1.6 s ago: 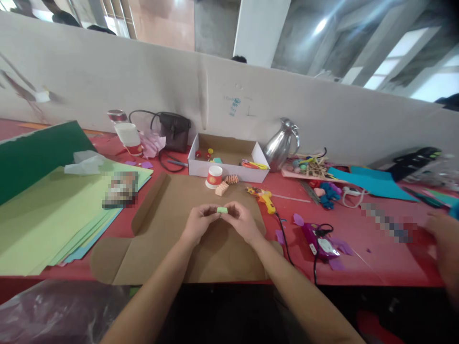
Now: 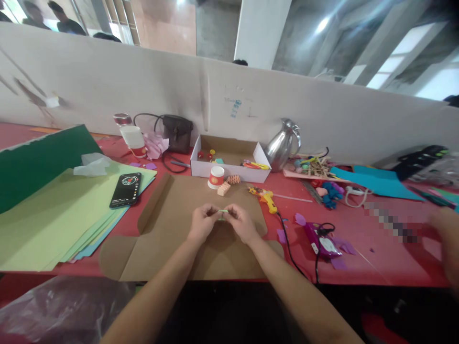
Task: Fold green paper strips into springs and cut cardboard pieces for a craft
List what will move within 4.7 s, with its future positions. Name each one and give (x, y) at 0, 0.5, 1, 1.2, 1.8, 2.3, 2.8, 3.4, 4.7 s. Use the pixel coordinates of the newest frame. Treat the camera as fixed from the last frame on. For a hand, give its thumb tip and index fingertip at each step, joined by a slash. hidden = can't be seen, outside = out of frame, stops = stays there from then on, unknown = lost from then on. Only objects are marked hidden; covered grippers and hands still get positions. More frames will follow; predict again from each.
green folded paper spring: (222, 212) (225, 208) (227, 205) (229, 203) (225, 205) (225, 209) (224, 213) (225, 208) (210, 194)
left hand: (223, 212)/(221, 214) (225, 213)/(228, 202) (221, 210)/(219, 195) (221, 209)/(218, 195) (222, 211)/(222, 198) (224, 213)/(227, 203) (224, 214)/(223, 213) (224, 211)/(225, 208) (211, 204)/(206, 185)
right hand: (222, 213)/(224, 215) (231, 207)/(230, 205) (227, 215)/(232, 198) (230, 212)/(233, 198) (227, 213)/(227, 199) (225, 214)/(225, 203) (223, 217)/(224, 214) (227, 211)/(225, 209) (270, 202)/(270, 199)

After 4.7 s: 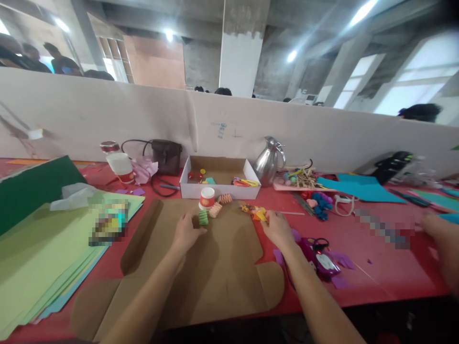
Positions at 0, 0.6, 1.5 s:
right hand: (264, 221)/(264, 218) (265, 219)/(267, 217) (269, 214)/(272, 211)

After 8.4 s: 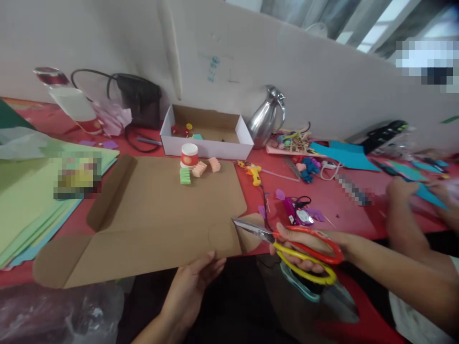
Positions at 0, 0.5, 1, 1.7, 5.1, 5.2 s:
large flat brown cardboard sheet: (169, 215) (163, 212) (159, 213) (163, 213) (170, 218) (170, 218)
scissors with red and yellow handles: (274, 238) (272, 229) (266, 215) (259, 220) (245, 299) (242, 296)
left hand: (216, 256)/(212, 251) (212, 257)/(212, 256) (205, 258)/(209, 257) (207, 258)/(212, 256) (213, 255)/(219, 271) (213, 255)/(218, 272)
right hand: (280, 223)/(274, 247) (274, 212)/(278, 242) (272, 201)/(282, 227) (265, 212)/(277, 228) (245, 308)/(235, 321) (239, 301)/(233, 317)

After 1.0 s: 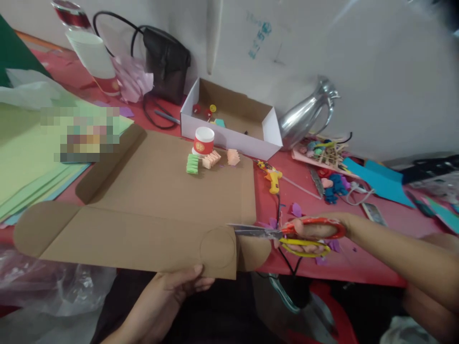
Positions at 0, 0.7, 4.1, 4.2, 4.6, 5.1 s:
large flat brown cardboard sheet: (164, 203) (167, 202) (175, 213) (174, 212) stops
scissors with red and yellow handles: (281, 234) (272, 239) (240, 328) (237, 323) (231, 317) hidden
left hand: (204, 266)/(207, 264) (206, 266)/(211, 262) (214, 266)/(215, 282) (213, 265)/(214, 283) (213, 263)/(215, 285) (210, 262)/(201, 301)
right hand: (294, 223)/(296, 252) (285, 235)/(291, 253) outside/(223, 343) (235, 335)/(221, 339) (219, 327)/(216, 326) unknown

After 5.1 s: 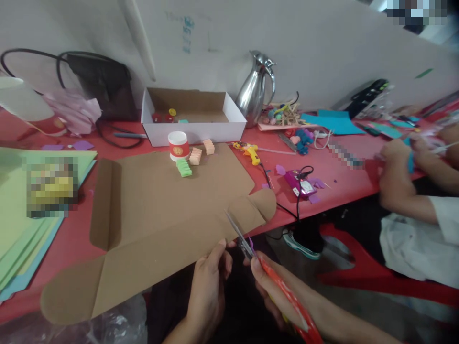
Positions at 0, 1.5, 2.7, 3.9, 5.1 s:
scissors with red and yellow handles: hidden (294, 236) (249, 202) hidden (190, 160)
small cardboard piece with a drawn circle: hidden hidden hidden (133, 130) (147, 142)
left hand: (225, 239)/(230, 272) (218, 245)/(231, 268) (203, 222)/(210, 207) (141, 140)/(136, 139) (149, 145)/(148, 139)

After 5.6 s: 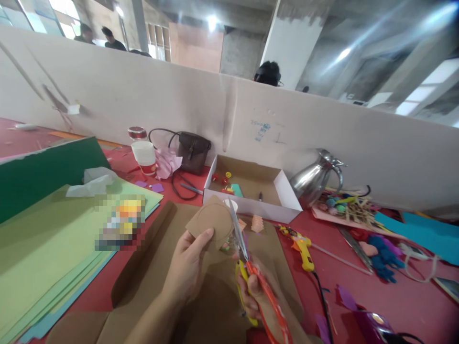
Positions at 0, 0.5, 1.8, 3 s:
small cardboard piece with a drawn circle: (212, 224) (209, 223) (212, 229) (215, 236)
left hand: (212, 227)/(214, 217) (209, 227)/(207, 215) (216, 232)/(216, 221) (219, 236)/(222, 224)

